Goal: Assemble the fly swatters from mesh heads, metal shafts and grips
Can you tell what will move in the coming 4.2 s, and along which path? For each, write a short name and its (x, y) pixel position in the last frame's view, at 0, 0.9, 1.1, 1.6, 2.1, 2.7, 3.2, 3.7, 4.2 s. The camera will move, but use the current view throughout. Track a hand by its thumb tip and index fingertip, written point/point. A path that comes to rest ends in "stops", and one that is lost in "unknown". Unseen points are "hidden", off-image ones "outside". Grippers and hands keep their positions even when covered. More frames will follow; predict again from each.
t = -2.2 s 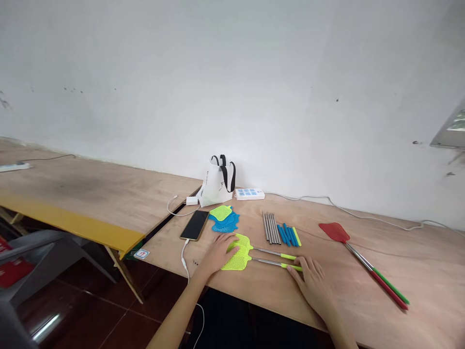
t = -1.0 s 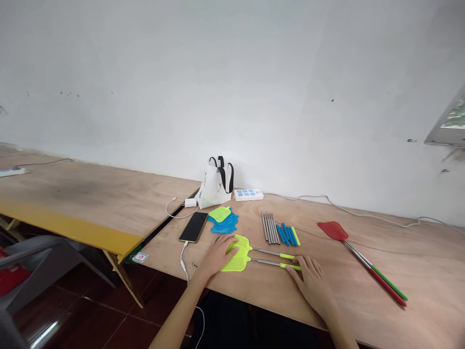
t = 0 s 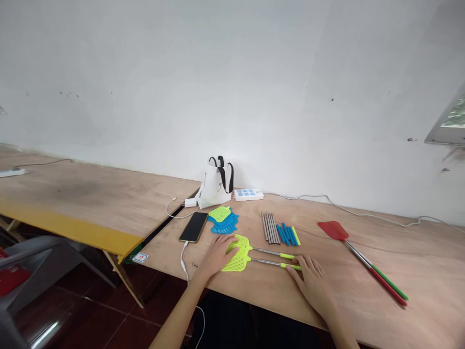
neon yellow telescopic fly swatter: (263, 251) (263, 251) (263, 251) (263, 251) (263, 251) (263, 251) (265, 255) (268, 252) (275, 239)
right hand: (289, 268)/(293, 267) (289, 268)/(294, 264) (289, 268)/(292, 264) (289, 269)/(292, 263) (289, 269)/(293, 264) (288, 269)/(292, 266) (285, 271)/(282, 265) (285, 270)/(280, 261) (301, 272)/(285, 254)

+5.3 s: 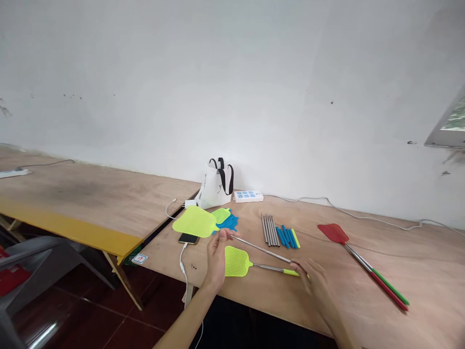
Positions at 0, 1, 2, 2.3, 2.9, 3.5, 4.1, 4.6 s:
neon yellow telescopic fly swatter: (248, 243) (239, 242) (255, 258) (255, 257) (255, 257) (259, 261) (263, 264) (253, 246)
left hand: (221, 226)/(229, 234) (180, 217)/(189, 229) (263, 256)/(274, 259) (265, 257)/(275, 262) (255, 250)/(265, 255) (252, 251)/(267, 256) (261, 257)/(273, 267) (216, 226)/(223, 237)
right hand: (299, 269)/(291, 267) (326, 272)/(324, 271) (278, 270)/(274, 266) (277, 272)/(271, 266) (278, 272)/(273, 272) (276, 273)/(271, 273) (273, 276)/(269, 275) (312, 271)/(306, 271)

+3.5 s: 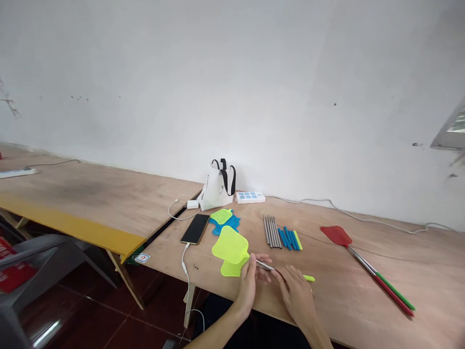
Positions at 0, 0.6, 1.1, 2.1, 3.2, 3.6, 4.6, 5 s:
neon yellow telescopic fly swatter: (260, 263) (264, 266) (255, 247) (255, 246) (255, 249) (252, 247) (264, 267) (263, 266)
left hand: (254, 253)/(269, 257) (262, 259)/(274, 269) (218, 227)/(224, 238) (179, 216)/(190, 226) (181, 218)/(190, 229) (201, 223)/(210, 234) (266, 260)/(276, 261) (260, 255)/(272, 258)
right hand: (277, 275)/(273, 275) (275, 278)/(271, 277) (314, 274)/(308, 273) (344, 283)/(341, 278) (345, 283)/(342, 280) (327, 275)/(325, 274) (272, 277)/(268, 275) (274, 277)/(272, 282)

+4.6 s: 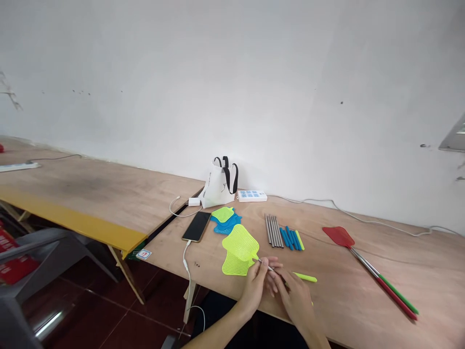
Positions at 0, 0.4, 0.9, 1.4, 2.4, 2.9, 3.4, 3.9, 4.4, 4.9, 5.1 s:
neon yellow telescopic fly swatter: (266, 266) (265, 265) (263, 262) (248, 243) (262, 264) (263, 263) (274, 254) (274, 258) stops
neon yellow telescopic fly swatter: (240, 267) (240, 267) (240, 267) (240, 267) (240, 267) (240, 267) (240, 267) (269, 267) (274, 263) (269, 265) (253, 241)
left hand: (269, 259)/(278, 261) (263, 254)/(274, 258) (267, 258)/(277, 268) (207, 217)/(213, 229) (267, 258)/(280, 263) (274, 264)/(280, 261) (290, 290)/(293, 307) (290, 287)/(297, 321) (282, 274)/(289, 277) (262, 257)/(270, 264) (223, 229)/(227, 234)
right hand: (274, 276)/(269, 274) (276, 276)/(273, 281) (276, 276)/(273, 279) (320, 275)/(313, 272) (273, 277)/(268, 277) (275, 275)/(272, 267) (287, 258)/(284, 259) (278, 269)/(277, 271) (290, 269)/(285, 269) (274, 271)/(267, 266) (300, 261)/(293, 258)

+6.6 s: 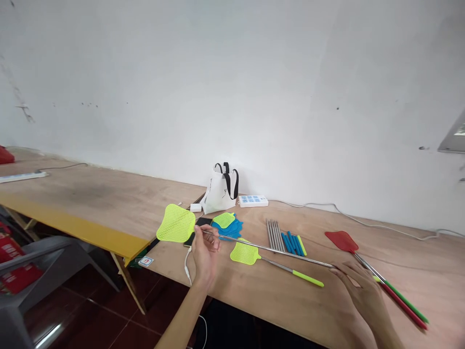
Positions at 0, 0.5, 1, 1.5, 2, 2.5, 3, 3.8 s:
neon yellow telescopic fly swatter: (264, 247) (261, 259) (260, 262) (254, 245) (252, 246) (260, 280) (269, 262) (274, 273)
left hand: (200, 226)/(211, 229) (255, 252)/(267, 259) (271, 263)/(279, 262) (225, 231)/(232, 240) (191, 224)/(200, 236) (260, 266)/(274, 268) (287, 292)/(285, 273) (287, 311)/(291, 298)
right hand: (334, 273)/(330, 270) (289, 271)/(284, 267) (279, 273)/(274, 270) (303, 265)/(301, 260) (336, 269)/(336, 260) (282, 279)/(277, 280) (278, 270)/(275, 266) (284, 275)/(280, 275)

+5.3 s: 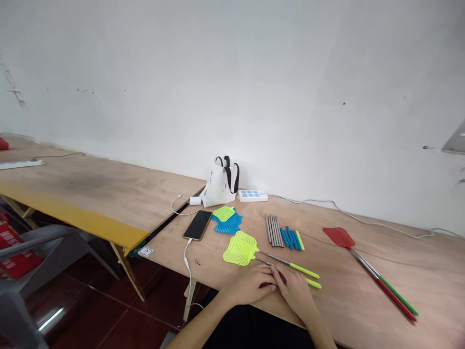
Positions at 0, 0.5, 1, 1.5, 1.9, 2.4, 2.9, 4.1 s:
neon yellow telescopic fly swatter: (275, 257) (275, 257) (275, 257) (274, 259) (278, 260) (338, 242) (351, 249) (359, 258)
neon yellow telescopic fly swatter: (268, 264) (268, 264) (268, 264) (273, 265) (276, 267) (336, 246) (346, 251) (354, 260)
left hand: (278, 292)/(285, 290) (278, 290)/(284, 288) (279, 292)/(284, 288) (279, 291)/(285, 289) (279, 291)/(286, 291) (278, 291)/(286, 289) (278, 291)/(286, 289) (238, 224)/(236, 217)
right hand: (274, 270)/(274, 279) (273, 269)/(274, 278) (278, 265)/(275, 267) (287, 269)/(276, 266) (290, 277)/(279, 271) (343, 256)/(338, 252) (354, 262)/(345, 253) (262, 249)/(263, 238)

